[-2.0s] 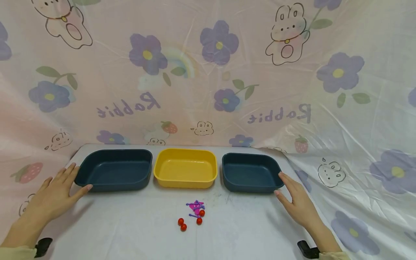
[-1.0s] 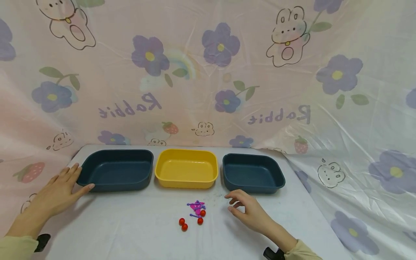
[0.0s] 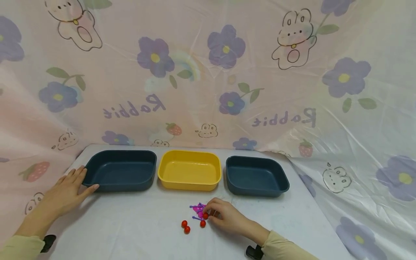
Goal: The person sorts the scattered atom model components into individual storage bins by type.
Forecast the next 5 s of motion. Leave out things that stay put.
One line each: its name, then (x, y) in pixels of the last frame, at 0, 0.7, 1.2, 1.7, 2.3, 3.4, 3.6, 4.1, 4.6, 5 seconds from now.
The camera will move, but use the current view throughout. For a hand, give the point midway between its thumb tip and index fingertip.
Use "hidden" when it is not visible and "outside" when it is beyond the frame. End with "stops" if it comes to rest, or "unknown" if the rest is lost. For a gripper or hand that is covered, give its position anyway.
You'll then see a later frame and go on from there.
red atom ball: (205, 216) (205, 217) (205, 216) (203, 209) (186, 193) (152, 166) (148, 164) (140, 163) (134, 163) (138, 171)
right hand: (207, 218) (206, 219) (207, 219) (205, 211) (188, 194) (156, 167) (152, 165) (142, 164) (136, 166) (138, 164)

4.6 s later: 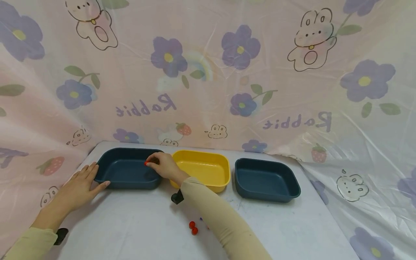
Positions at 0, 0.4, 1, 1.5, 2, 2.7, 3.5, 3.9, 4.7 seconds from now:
red atom ball: (147, 163) (151, 171) stops
red atom ball: (192, 225) (192, 225) (192, 225) (192, 225) (192, 225) (192, 225) (192, 225) (193, 226) (187, 208)
right hand: (146, 164) (148, 163) (156, 163) (175, 170) (190, 189) (193, 219) (191, 229) (193, 229) (188, 211)

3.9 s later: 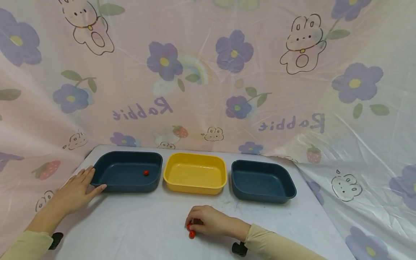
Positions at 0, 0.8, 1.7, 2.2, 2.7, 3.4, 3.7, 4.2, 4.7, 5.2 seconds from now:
red atom ball: (189, 227) (184, 210) (168, 185) (157, 173) (151, 164) (150, 162) (150, 162) (152, 171) stops
right hand: (189, 230) (184, 213) (169, 186) (158, 173) (151, 165) (151, 162) (151, 162) (153, 163) (161, 165) (170, 171)

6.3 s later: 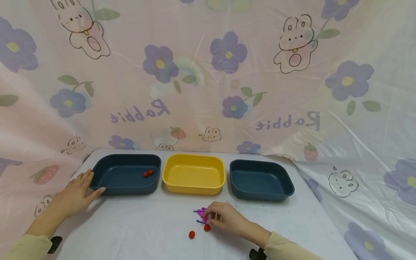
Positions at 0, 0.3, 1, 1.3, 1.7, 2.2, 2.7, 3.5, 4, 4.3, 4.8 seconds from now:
red atom ball: (207, 227) (207, 227) (208, 228) (207, 228) (204, 221) (196, 208) (186, 192) (166, 173) (156, 168) (152, 166) (149, 167)
right hand: (207, 221) (208, 228) (208, 232) (208, 231) (205, 223) (198, 211) (187, 194) (167, 174) (157, 169) (152, 167) (150, 167)

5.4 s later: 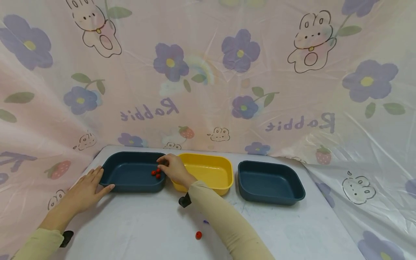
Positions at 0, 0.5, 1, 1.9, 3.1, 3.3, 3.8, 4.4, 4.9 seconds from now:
red atom ball: (199, 235) (199, 235) (199, 235) (199, 235) (199, 236) (200, 238) (199, 238) (198, 228) (193, 208)
right hand: (158, 166) (161, 166) (172, 173) (203, 222) (201, 240) (202, 241) (201, 241) (200, 231) (195, 211)

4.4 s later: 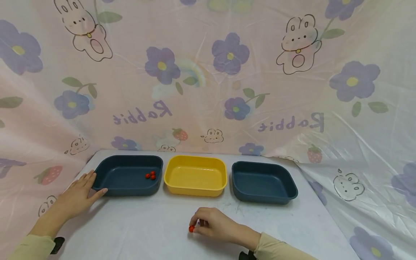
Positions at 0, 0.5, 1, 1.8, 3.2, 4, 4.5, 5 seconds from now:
red atom ball: (191, 229) (186, 209) (178, 191) (159, 172) (149, 168) (110, 184) (110, 184) hidden
right hand: (193, 232) (188, 212) (179, 192) (160, 173) (149, 169) (153, 170) (170, 168) (196, 175)

